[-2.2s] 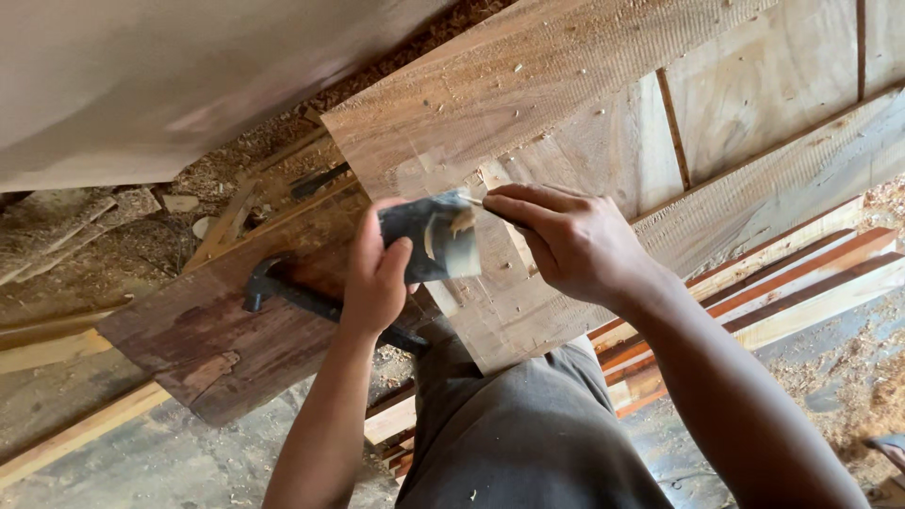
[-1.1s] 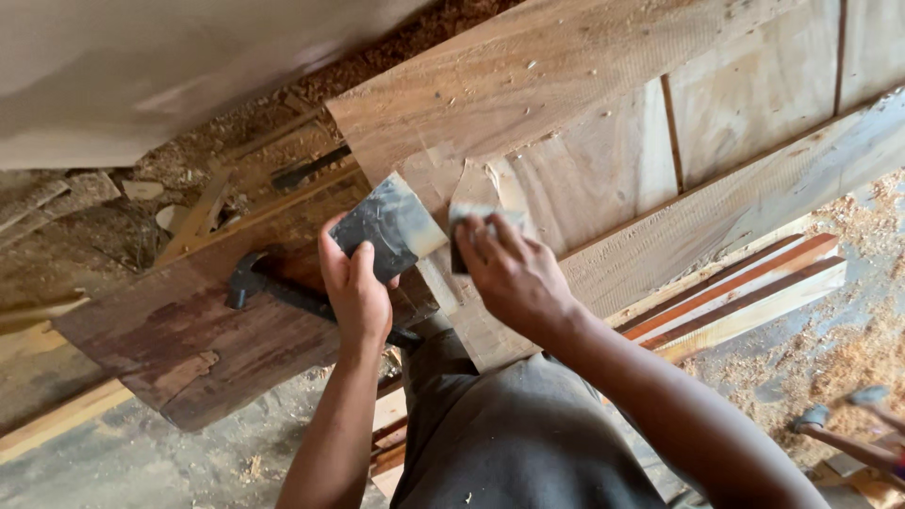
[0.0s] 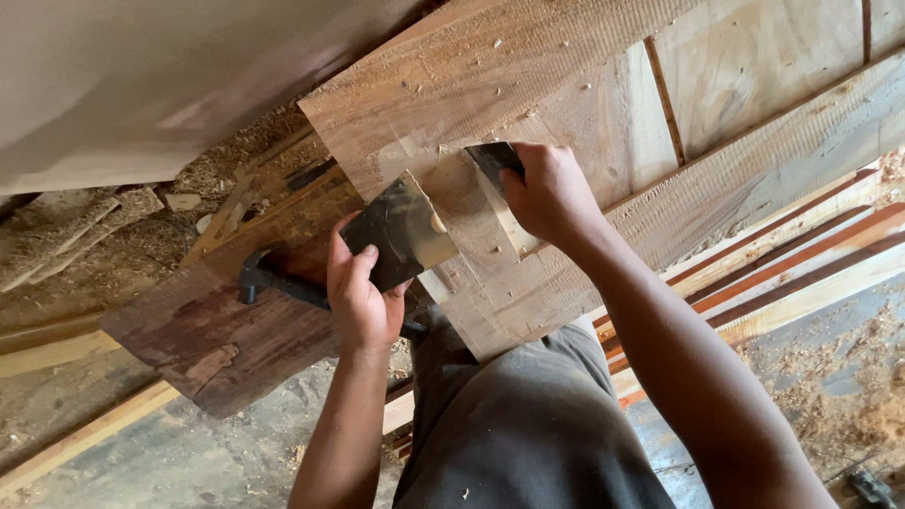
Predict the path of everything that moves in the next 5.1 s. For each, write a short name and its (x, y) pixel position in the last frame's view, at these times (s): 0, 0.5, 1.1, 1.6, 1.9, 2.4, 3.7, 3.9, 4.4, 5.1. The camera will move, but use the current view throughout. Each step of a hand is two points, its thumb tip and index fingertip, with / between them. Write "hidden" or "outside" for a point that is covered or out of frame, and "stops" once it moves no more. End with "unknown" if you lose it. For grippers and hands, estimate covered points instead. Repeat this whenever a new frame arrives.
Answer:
dark metal scraper blade smeared with putty: (400, 232) (400, 236) (407, 234) (413, 237) (408, 237) (401, 245) (436, 235) (459, 241) (387, 190) (471, 239)
dark square metal scraper blade: (495, 164) (490, 173) (509, 205) (495, 254) (505, 176) (485, 176) (540, 252) (523, 232) (664, 194) outside
left hand: (370, 249)/(370, 213) (372, 251)/(369, 215) (378, 251)/(377, 216) (388, 251)/(391, 222) (379, 256)/(378, 221) (373, 262)/(373, 228) (406, 247)/(406, 213) (433, 245)/(436, 210) (368, 213)/(355, 176) (445, 249)/(432, 218)
right hand: (508, 172)/(507, 169) (503, 179)/(506, 182) (518, 213)/(517, 210) (516, 263)/(491, 237) (516, 188)/(503, 168) (492, 193)/(494, 188) (536, 257)/(513, 227) (557, 242)/(514, 219) (696, 195)/(669, 176) outside

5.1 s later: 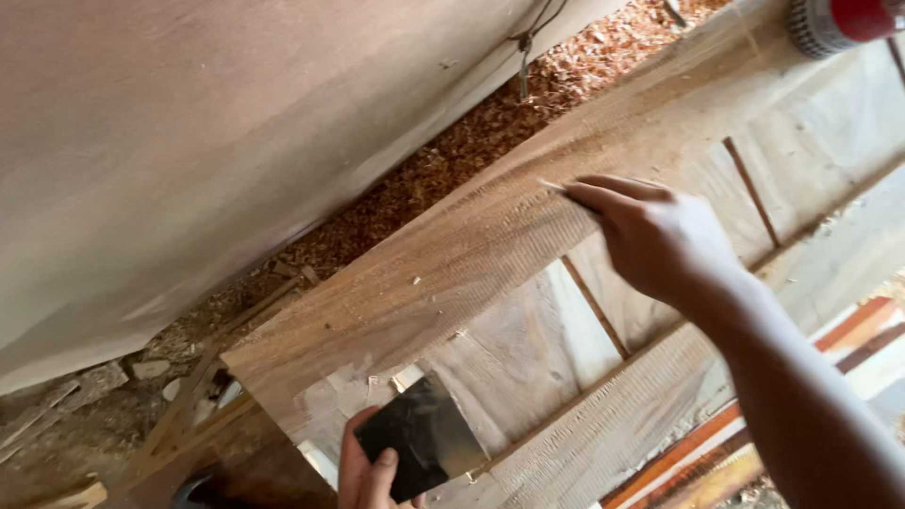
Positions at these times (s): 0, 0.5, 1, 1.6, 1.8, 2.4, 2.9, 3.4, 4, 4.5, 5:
dark metal scraper blade smeared with putty: (421, 436) (416, 443) (425, 422) (426, 428) (445, 414) (435, 383) (385, 428) (396, 437) (477, 393) (549, 357) (460, 446)
dark square metal scraper blade: (573, 198) (577, 193) (518, 255) (553, 208) (577, 247) (479, 349) (438, 456) (553, 190) (544, 301) (631, 360) (625, 174)
left hand: (391, 456)/(380, 413) (384, 455)/(377, 410) (397, 441)/(391, 400) (399, 444)/(393, 402) (417, 437)/(408, 397) (412, 415)/(400, 384) (371, 450)/(362, 414) (376, 456)/(363, 424) (461, 413)/(449, 383) (526, 379)/(513, 344) (446, 467)/(431, 440)
right hand: (591, 210)/(567, 194) (582, 187)/(563, 175) (537, 251)/(503, 242) (570, 209)/(535, 210) (587, 243)/(558, 235) (491, 361)/(467, 335) (473, 414)/(435, 413) (583, 198)/(550, 192) (543, 294)/(516, 288) (660, 355)/(614, 365) (649, 150)/(608, 147)

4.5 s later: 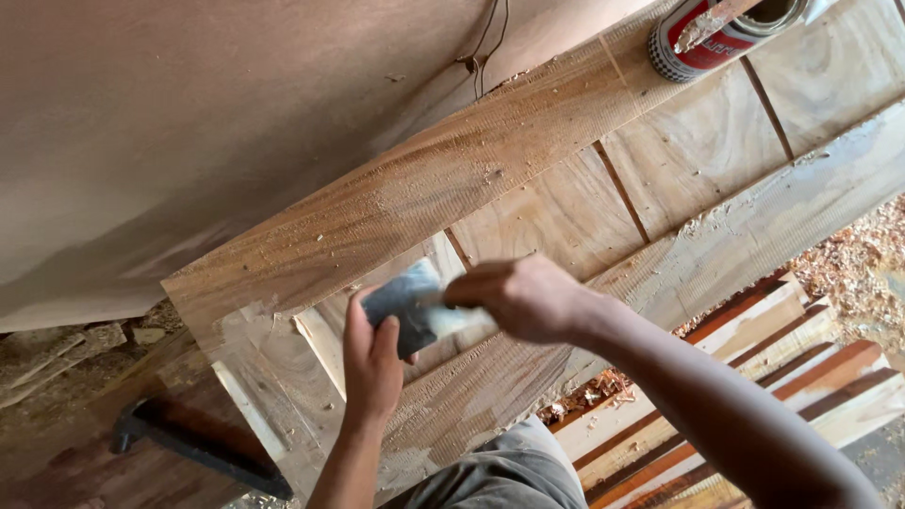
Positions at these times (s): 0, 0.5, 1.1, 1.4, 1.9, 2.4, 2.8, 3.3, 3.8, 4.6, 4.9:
dark metal scraper blade smeared with putty: (414, 307) (342, 381) (425, 412) (461, 487) outside (512, 440) (664, 422) (758, 348) (795, 246) outside outside
dark square metal scraper blade: (455, 301) (505, 168) (476, 437) (578, 483) outside (640, 479) (787, 415) outside outside outside outside
left hand: (388, 320)/(387, 294) (325, 395)/(318, 372) (407, 422)/(406, 398) (427, 483)/(437, 453) outside (493, 453)/(490, 434) (652, 430)/(646, 415) (745, 353)/(734, 328) (786, 245)/(775, 233) (903, 149)/(882, 143) outside/(880, 133)
right hand: (481, 300)/(440, 303) (519, 148)/(493, 145) (502, 453)/(483, 421) (587, 474)/(575, 452) outside (650, 474)/(637, 462) (799, 409)/(780, 396) outside/(899, 352) outside outside outside

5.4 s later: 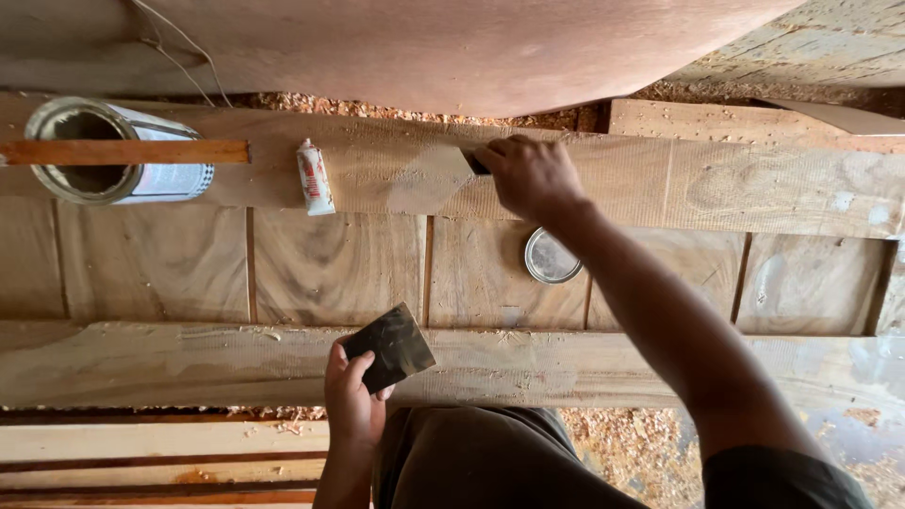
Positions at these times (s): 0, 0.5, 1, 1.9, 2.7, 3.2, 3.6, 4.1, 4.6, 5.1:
dark metal scraper blade smeared with putty: (387, 348) (391, 332) (467, 294) (490, 324) (540, 321) (537, 344) (563, 313) (576, 296) (548, 331) (531, 341)
dark square metal scraper blade: (477, 161) (459, 171) (531, 311) (661, 264) (649, 229) (657, 165) (633, 322) (676, 382) (896, 263) (898, 180)
left hand: (368, 352)/(363, 338) (368, 339)/(371, 324) (451, 298)/(458, 279) (477, 333)/(466, 306) (528, 329)/(518, 311) (529, 353)/(516, 338) (546, 325)/(537, 306) (572, 307)/(555, 278) (541, 339)/(529, 319) (524, 351)/(510, 330)
right hand: (502, 157)/(484, 146) (478, 182)/(469, 173) (543, 354)/(547, 306) (668, 271)/(648, 262) (667, 228)/(651, 211) (674, 174)/(648, 169) (641, 345)/(630, 314) (703, 375)/(670, 365) (891, 268)/(873, 255) (904, 193)/(893, 182)

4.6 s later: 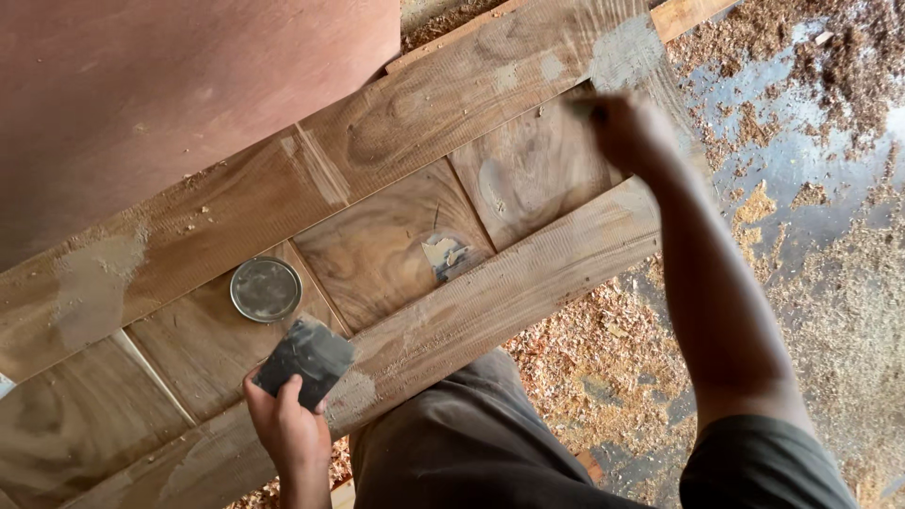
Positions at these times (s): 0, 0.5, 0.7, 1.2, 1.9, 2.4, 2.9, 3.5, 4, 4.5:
dark metal scraper blade smeared with putty: (304, 363) (283, 386) (284, 382) (290, 365) (292, 356) (287, 326) (278, 337) (284, 395) (265, 431) (320, 462)
dark square metal scraper blade: (581, 107) (548, 27) (512, 76) (461, 120) (346, 136) (339, 319) (356, 353) (405, 113) (397, 145) (389, 360)
left hand: (294, 377)/(275, 364) (271, 402)/(251, 389) (273, 399)/(255, 388) (274, 379)/(256, 369) (273, 372)/(258, 361) (268, 346)/(253, 334) (255, 352)/(234, 331) (273, 411)/(255, 401) (251, 462)/(234, 453) (300, 502)/(296, 484)
right hand: (577, 117)/(565, 111) (558, 36)/(548, 30) (536, 79)/(517, 68) (471, 113)/(463, 114) (365, 142)/(356, 136) (339, 316)/(324, 305) (353, 298)/(329, 322) (409, 128)/(400, 128) (415, 159)/(397, 139) (389, 346)/(392, 348)

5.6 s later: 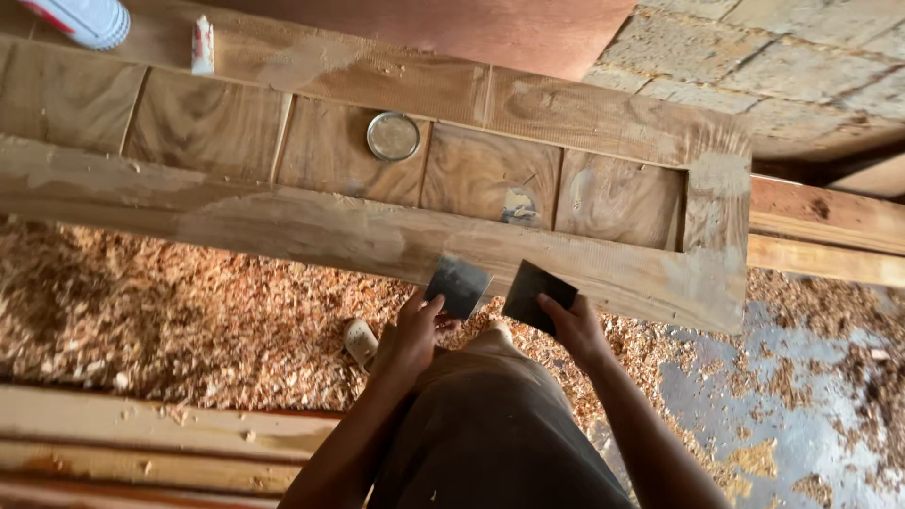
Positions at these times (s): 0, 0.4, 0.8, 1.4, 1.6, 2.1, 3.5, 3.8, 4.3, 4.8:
dark metal scraper blade smeared with putty: (458, 287) (485, 257) (490, 249) (496, 257) (502, 252) (503, 250) (499, 256) (494, 290) (480, 286) (483, 285)
dark square metal scraper blade: (539, 298) (565, 273) (530, 262) (483, 247) (489, 257) (504, 283) (500, 248) (527, 267) (502, 283) (503, 280)
left hand: (442, 294)/(446, 285) (459, 302)/(470, 318) (485, 274)/(474, 282) (496, 272)/(491, 278) (497, 271)/(490, 274) (498, 274)/(495, 281) (495, 276)/(489, 276) (473, 298)/(466, 292) (476, 289)/(476, 293) (482, 285)/(483, 292)
right hand: (545, 295)/(543, 309) (566, 277)/(575, 273) (509, 284)/(504, 282) (503, 260)/(500, 258) (502, 254)/(501, 253) (519, 274)/(517, 274) (509, 251)/(512, 249) (523, 271)/(530, 265) (517, 290)/(515, 283) (512, 284)/(511, 279)

